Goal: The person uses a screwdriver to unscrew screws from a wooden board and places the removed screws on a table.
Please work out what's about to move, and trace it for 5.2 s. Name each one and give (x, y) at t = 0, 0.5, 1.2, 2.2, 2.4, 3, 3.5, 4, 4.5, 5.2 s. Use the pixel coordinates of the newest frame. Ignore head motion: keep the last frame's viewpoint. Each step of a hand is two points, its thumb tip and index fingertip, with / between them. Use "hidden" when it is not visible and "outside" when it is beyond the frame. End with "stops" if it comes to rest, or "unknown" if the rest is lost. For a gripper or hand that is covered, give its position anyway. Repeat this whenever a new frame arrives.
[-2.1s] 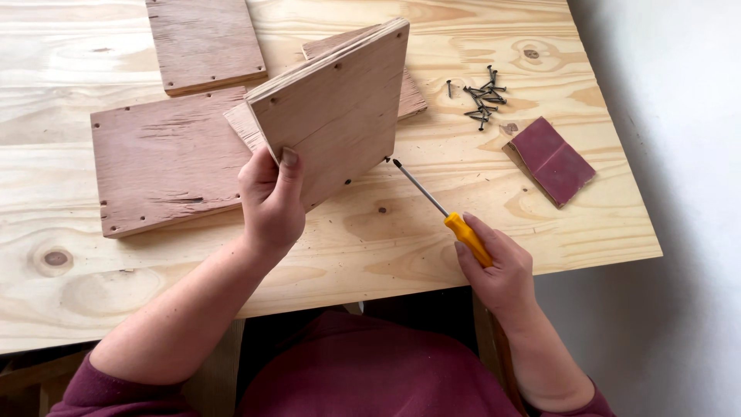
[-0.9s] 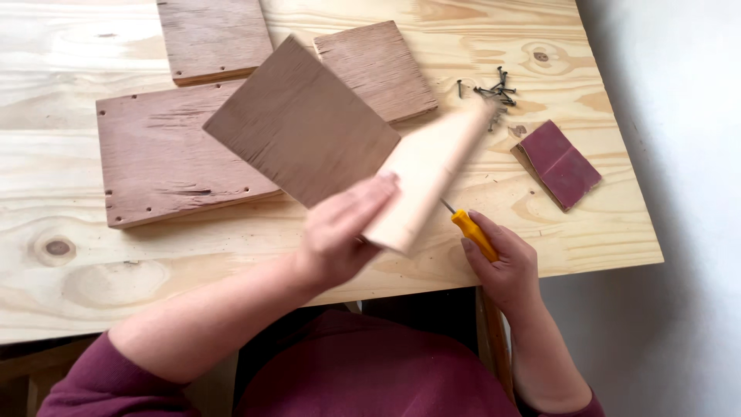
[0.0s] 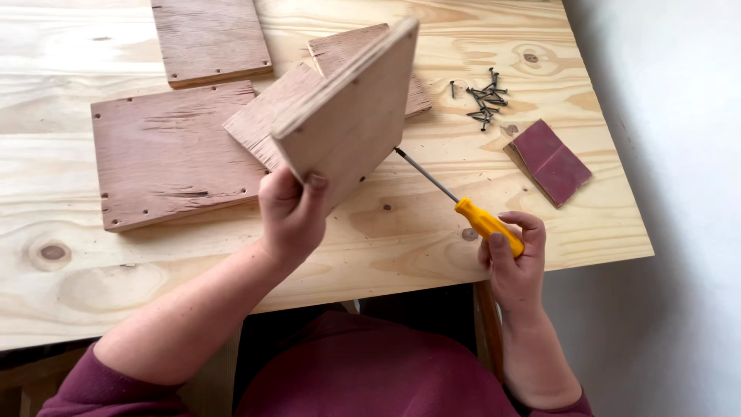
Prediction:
L-shaped joined plywood boards: (345, 122) (341, 121) (319, 105) (328, 112) (323, 106) (322, 103) (323, 104) (317, 98) (311, 93) (306, 92)
yellow-handled screwdriver: (461, 205) (459, 197) (451, 196) (454, 186) (451, 197) (453, 184) (453, 183) (449, 184) (448, 175) (447, 183)
black screw: (397, 149) (393, 149) (386, 138) (384, 140) (386, 139) (382, 135) (381, 136) (379, 131) stops
black screw: (362, 178) (359, 177) (351, 168) (351, 170) (349, 168) (348, 166) (346, 166) (346, 162) stops
left hand: (321, 173)/(327, 179) (309, 172)/(318, 175) (278, 162)/(296, 154) (296, 163)/(306, 164) (285, 159)/(299, 156) (286, 158)/(300, 157) (291, 155)/(303, 152) (282, 156)/(294, 155) (282, 144)/(291, 155) (270, 140)/(284, 138)
right hand: (503, 230)/(505, 215) (494, 216)/(498, 207) (474, 225)/(486, 211) (512, 189)/(480, 190) (465, 231)/(473, 213) (493, 202)/(494, 185) (512, 190)/(494, 182) (491, 195)/(472, 196) (505, 188)/(488, 180) (456, 221)/(468, 202)

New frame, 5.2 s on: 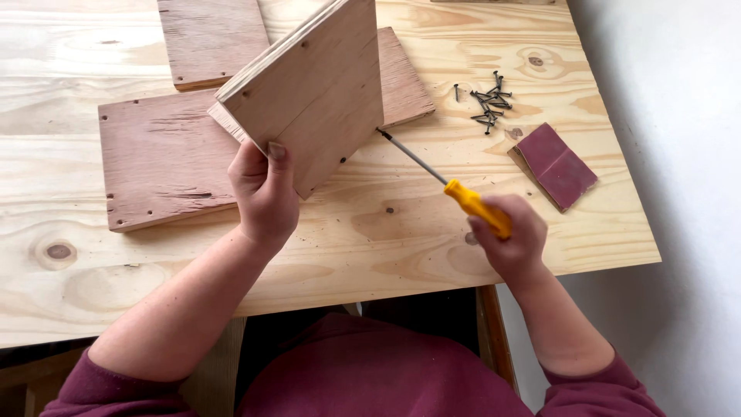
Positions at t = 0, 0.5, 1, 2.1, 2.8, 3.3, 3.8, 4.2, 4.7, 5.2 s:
L-shaped joined plywood boards: (308, 94) (296, 88) (306, 93) (316, 102) (321, 101) (305, 93) (322, 101) (319, 97) (315, 97) (310, 95)
yellow-handled screwdriver: (449, 185) (443, 180) (457, 170) (458, 185) (452, 182) (445, 180) (456, 180) stops
left hand: (272, 141)/(285, 140) (263, 140)/(276, 140) (270, 146)/(284, 149) (282, 152)/(293, 148) (288, 150)/(298, 153) (276, 142)/(287, 146) (291, 148)/(301, 153) (288, 146)/(298, 151) (284, 142)/(295, 149) (282, 142)/(290, 153)
right hand: (458, 223)/(470, 205) (454, 222)/(456, 203) (518, 168)/(486, 173) (535, 201)/(500, 194) (523, 203)/(504, 191) (492, 210)/(501, 186) (531, 209)/(508, 187) (514, 211)/(506, 194) (501, 206)/(516, 188) (500, 214)/(509, 190)

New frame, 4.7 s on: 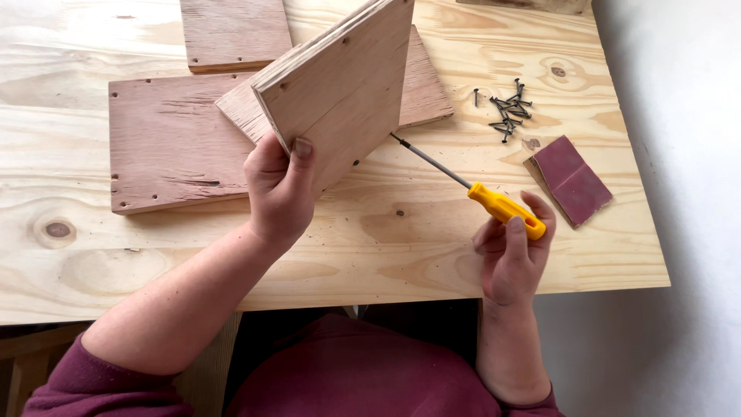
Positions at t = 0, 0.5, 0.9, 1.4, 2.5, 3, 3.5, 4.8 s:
yellow-handled screwdriver: (474, 190) (468, 191) (472, 189) (469, 192) (463, 206) (451, 225) (451, 225) (412, 229)
right hand: (517, 219)/(534, 202) (515, 227)/(527, 204) (512, 226)/(530, 206) (533, 223)/(518, 205) (496, 243)/(503, 217) (422, 146)/(416, 155) (402, 150)/(407, 146) (425, 260)/(433, 233)

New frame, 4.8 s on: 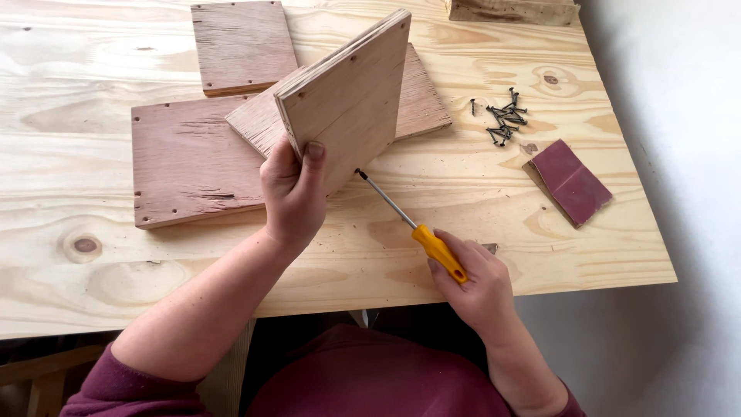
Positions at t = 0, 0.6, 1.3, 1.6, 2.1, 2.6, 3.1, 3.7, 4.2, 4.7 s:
L-shaped joined plywood boards: (344, 107) (341, 103) (344, 104) (345, 105) (347, 105) (332, 99) (334, 103) (330, 101) (331, 98) (323, 94)
yellow-handled screwdriver: (417, 229) (414, 230) (420, 227) (419, 229) (422, 223) (423, 213) (424, 216) (414, 219) (428, 209) (420, 197)
black screw: (358, 170) (357, 169) (358, 170) (358, 171) (360, 170) (356, 162) (357, 166) (353, 164) (359, 161) (349, 156)
right hand: (431, 259)/(438, 232) (428, 260)/(434, 233) (435, 253)/(440, 229) (434, 256)/(439, 231) (441, 249)/(443, 230) (482, 238)/(472, 224) (467, 251)/(479, 229) (474, 259)/(451, 231) (459, 220)/(444, 209) (436, 219)/(427, 209)

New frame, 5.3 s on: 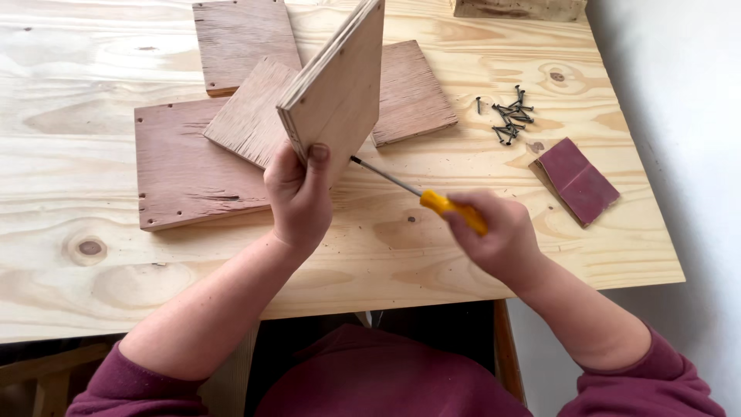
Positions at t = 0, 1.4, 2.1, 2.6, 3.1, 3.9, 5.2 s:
L-shaped joined plywood boards: (332, 93) (339, 98) (370, 91) (366, 94) stops
yellow-handled screwdriver: (424, 197) (428, 202) (457, 200) (454, 199) (463, 191) (449, 209) (456, 197)
black screw: (353, 158) (357, 161) (385, 155) (381, 159) (384, 162) stops
left hand: (314, 149)/(316, 148) (318, 152)/(322, 148) (346, 134)/(349, 141) (353, 142)/(353, 150) (349, 143)/(351, 146) (342, 146)/(343, 140) (348, 145)/(349, 144)
right hand: (451, 203)/(453, 191) (448, 226)/(445, 212) (481, 211)/(486, 196) (469, 213)/(471, 199) (520, 190)/(492, 188) (481, 240)/(498, 221) (485, 199)/(489, 187)

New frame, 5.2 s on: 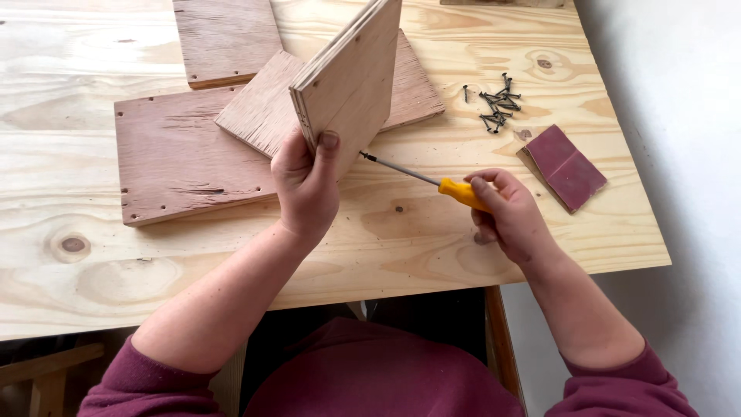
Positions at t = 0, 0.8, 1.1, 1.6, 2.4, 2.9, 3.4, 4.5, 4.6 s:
L-shaped joined plywood boards: (346, 85) (349, 84) (344, 83) (352, 91) (344, 92) (340, 88) (334, 88) (368, 81) (371, 80)
yellow-handled screwdriver: (442, 185) (443, 197) (446, 190) (448, 194) (438, 200) (446, 192) (444, 195) (424, 199) (424, 199)
left hand: (329, 134)/(331, 133) (329, 137)/(329, 124) (322, 140)/(322, 125) (333, 142)/(332, 138) (320, 136)/(321, 129) (320, 124)/(325, 125) (312, 119)/(316, 113) (354, 138)/(350, 124) (365, 144)/(360, 128)
right hand: (470, 186)/(474, 174) (477, 200)/(464, 199) (464, 207)/(484, 176) (471, 208)/(476, 191) (486, 223)/(480, 216) (501, 223)/(496, 200) (482, 230)/(500, 203) (389, 139)/(372, 165) (385, 142)/(378, 166)

